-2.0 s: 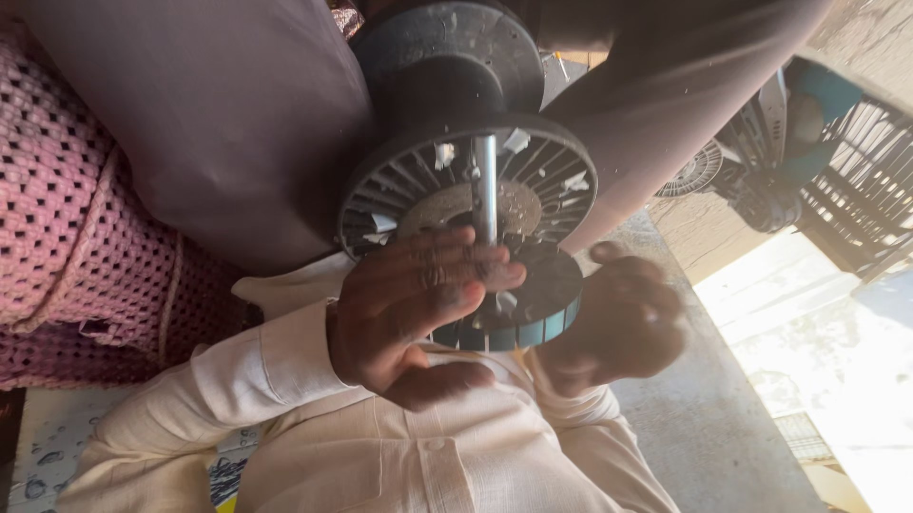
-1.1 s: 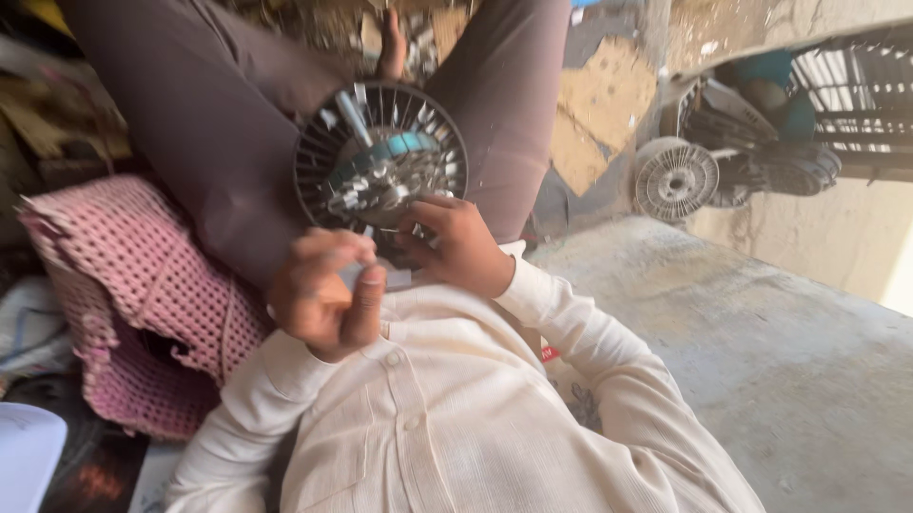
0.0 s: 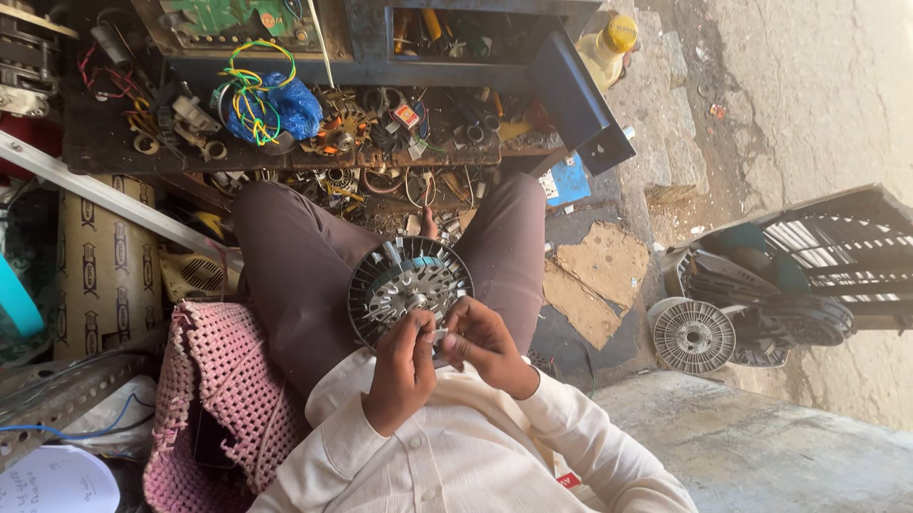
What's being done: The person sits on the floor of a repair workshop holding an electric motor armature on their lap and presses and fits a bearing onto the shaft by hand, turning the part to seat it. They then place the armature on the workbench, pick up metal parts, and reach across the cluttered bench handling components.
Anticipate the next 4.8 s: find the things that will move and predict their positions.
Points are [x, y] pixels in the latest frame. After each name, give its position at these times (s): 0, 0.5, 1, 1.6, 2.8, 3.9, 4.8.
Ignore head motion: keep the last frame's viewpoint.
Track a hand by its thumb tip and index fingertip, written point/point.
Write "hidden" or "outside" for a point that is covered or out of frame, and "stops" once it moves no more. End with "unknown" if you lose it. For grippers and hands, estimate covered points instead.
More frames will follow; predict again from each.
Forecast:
teal-rimmed motor armature with steel shaft: [409, 284] [409, 284] [409, 284] [409, 284] [409, 284] [414, 291] [416, 315]
small white insulation paper strip: [438, 336] [448, 340] [439, 328] [433, 318] [424, 335] [420, 328] hidden
left hand: [431, 329]/[431, 329] [444, 346]/[437, 347] [440, 335]/[427, 341] [424, 321]/[419, 322] [421, 339]/[418, 340] [401, 325]/[398, 315] [405, 375]/[397, 350]
right hand: [446, 344]/[451, 335] [457, 340]/[464, 336] [452, 330]/[454, 325] [440, 323]/[439, 315] [437, 334]/[436, 341] [428, 323]/[441, 321] [438, 359]/[457, 326]

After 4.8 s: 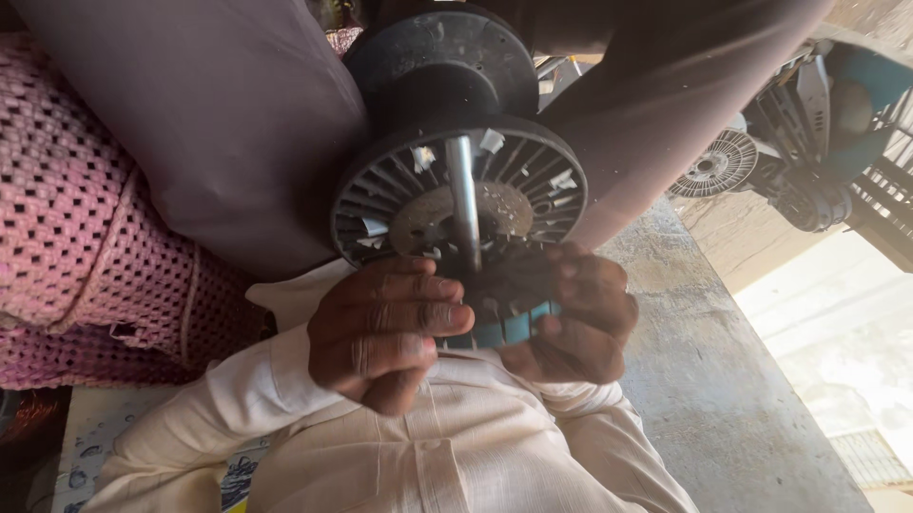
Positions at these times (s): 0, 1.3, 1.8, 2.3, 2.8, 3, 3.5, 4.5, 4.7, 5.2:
teal-rimmed motor armature with steel shaft: [482, 302] [489, 328] [518, 345] stops
small white insulation paper strip: hidden hidden hidden [460, 192] [462, 200] [464, 223] [484, 264] [464, 324] [467, 309] [454, 288]
left hand: [425, 344]/[427, 345] [418, 279]/[443, 251] [390, 220]/[374, 216] [420, 130]/[445, 123] [437, 164]/[443, 148] [443, 190]/[441, 179] [476, 268]/[475, 271] [455, 302]/[443, 316] [452, 286]/[441, 286] [441, 266]/[433, 282]
right hand: [483, 330]/[542, 323] [460, 295]/[475, 275] [460, 255]/[469, 255] [471, 286]/[486, 298] [483, 292]/[484, 274] [485, 302]/[488, 287] [493, 266]/[504, 263] [484, 347]/[482, 345] [480, 355]/[482, 351] [480, 296]/[481, 303]

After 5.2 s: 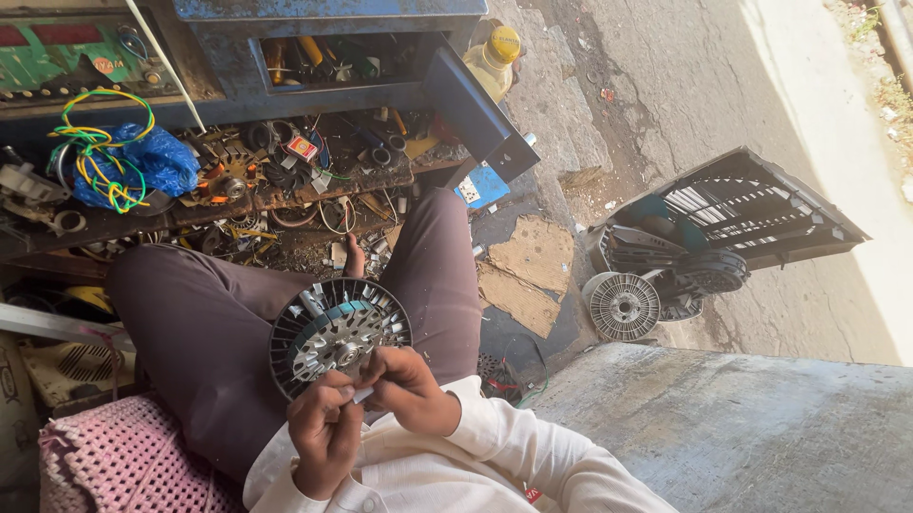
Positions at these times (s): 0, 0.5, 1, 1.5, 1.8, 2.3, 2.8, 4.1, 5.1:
teal-rimmed motor armature with steel shaft: [340, 336] [340, 336] [337, 335] [335, 342] [333, 344] [318, 336] [343, 361] [333, 346] [333, 346]
small white insulation paper strip: [362, 395] [345, 387] [369, 358] [356, 359] [359, 374] hidden hidden hidden hidden
left hand: [357, 397]/[350, 401] [344, 385]/[334, 393] [323, 335]/[323, 310] [325, 350]/[331, 324] [346, 368]/[322, 322] [353, 379]/[303, 318] [355, 379]/[339, 357] [297, 359]/[283, 331] [393, 401]/[386, 401]
right hand: [373, 384]/[374, 386] [363, 405]/[355, 384] [370, 369]/[376, 349] [355, 364]/[362, 355] [361, 381]/[365, 359] [362, 365]/[380, 330] [407, 385]/[416, 352] [365, 423]/[345, 414] [401, 400]/[398, 390]

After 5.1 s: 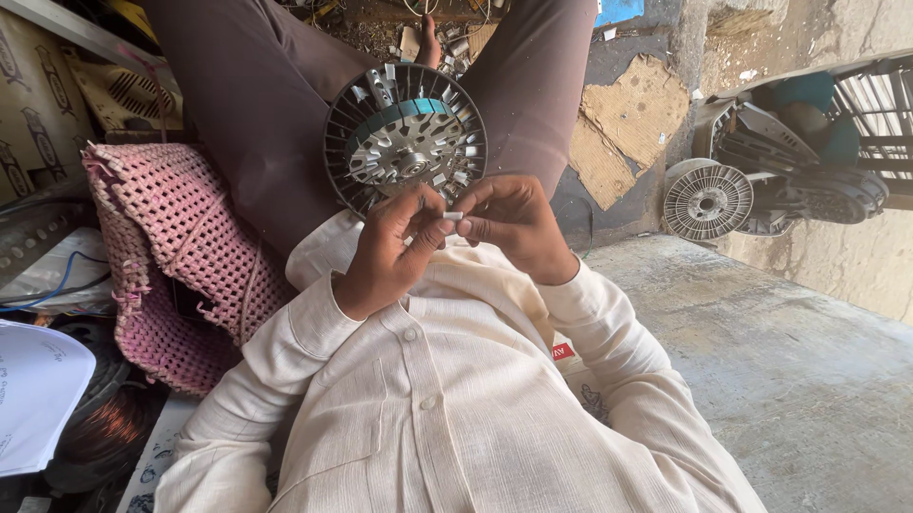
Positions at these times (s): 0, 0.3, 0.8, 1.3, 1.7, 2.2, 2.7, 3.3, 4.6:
small white insulation paper strip: [452, 215] [460, 228] [459, 225] [454, 226] [448, 216] [426, 218] [421, 172] [431, 184] hidden
left hand: [453, 224]/[445, 220] [460, 238]/[449, 230] [453, 228]/[446, 226] [450, 235]/[437, 238] [449, 223]/[438, 224] [428, 216]/[415, 219] [392, 174]/[384, 173] [417, 170]/[402, 122] [403, 163]/[380, 104]
right hand: [460, 225]/[459, 213] [462, 234]/[465, 222] [462, 221]/[467, 217] [465, 223]/[466, 221] [460, 215]/[465, 222] [437, 217]/[439, 215] [423, 186]/[431, 172] [422, 191]/[441, 173] [510, 164]/[533, 157]

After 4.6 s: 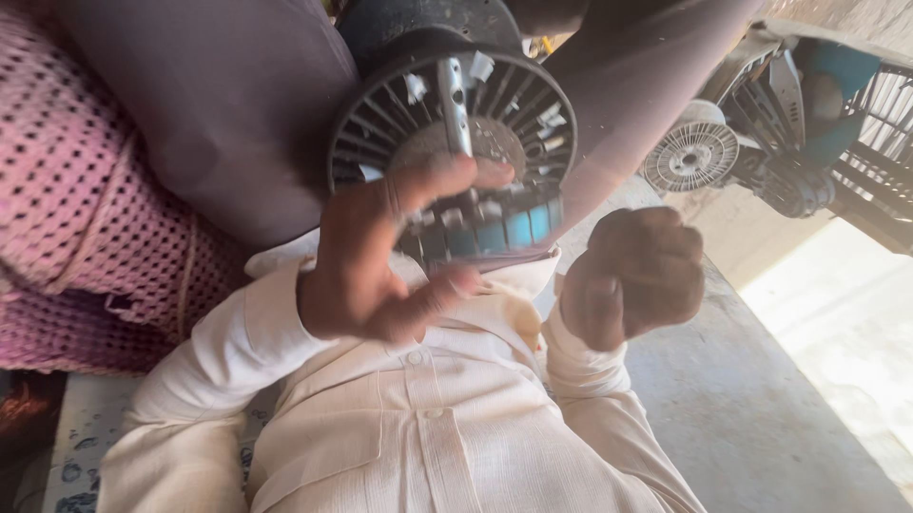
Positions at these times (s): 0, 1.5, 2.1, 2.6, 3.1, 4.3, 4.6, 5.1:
teal-rimmed motor armature with steel shaft: [474, 228] [464, 120] [467, 100] [450, 98] stops
left hand: [477, 271]/[469, 166] [440, 132]/[423, 116] [430, 140]/[407, 126] [457, 94]/[427, 71] unknown
right hand: [605, 275]/[630, 258] [564, 255]/[574, 267] [556, 229]/[573, 240] [609, 112]/[618, 110] outside outside stops

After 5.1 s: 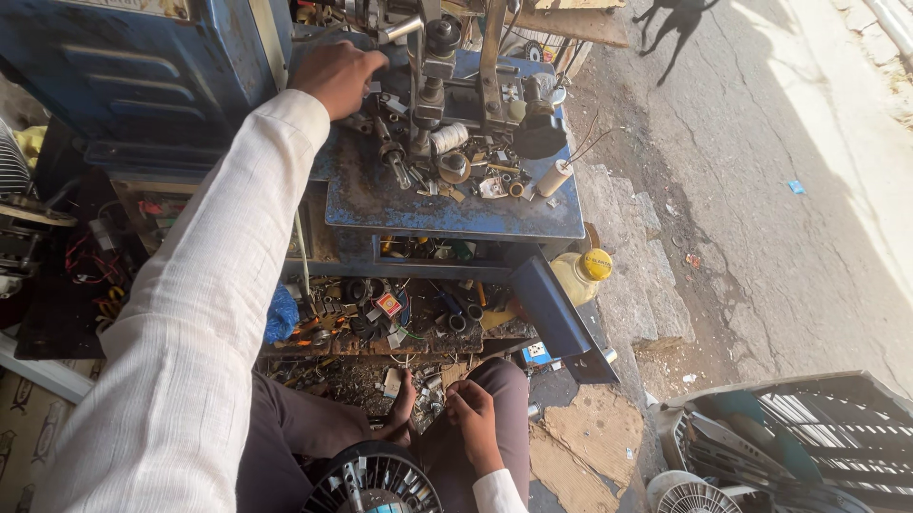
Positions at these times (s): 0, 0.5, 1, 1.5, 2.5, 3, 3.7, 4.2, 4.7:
small white insulation paper strip: [360, 90] [360, 88] [352, 59] [387, 354] outside outside outside outside outside
left hand: [360, 83]/[379, 65] [362, 90]/[361, 74] [344, 59]/[348, 60] [380, 348]/[387, 335] outside outside outside outside outside
right hand: [449, 393]/[448, 393] [448, 393]/[448, 394] [449, 390]/[449, 391] [446, 401]/[442, 400] outside outside outside outside outside

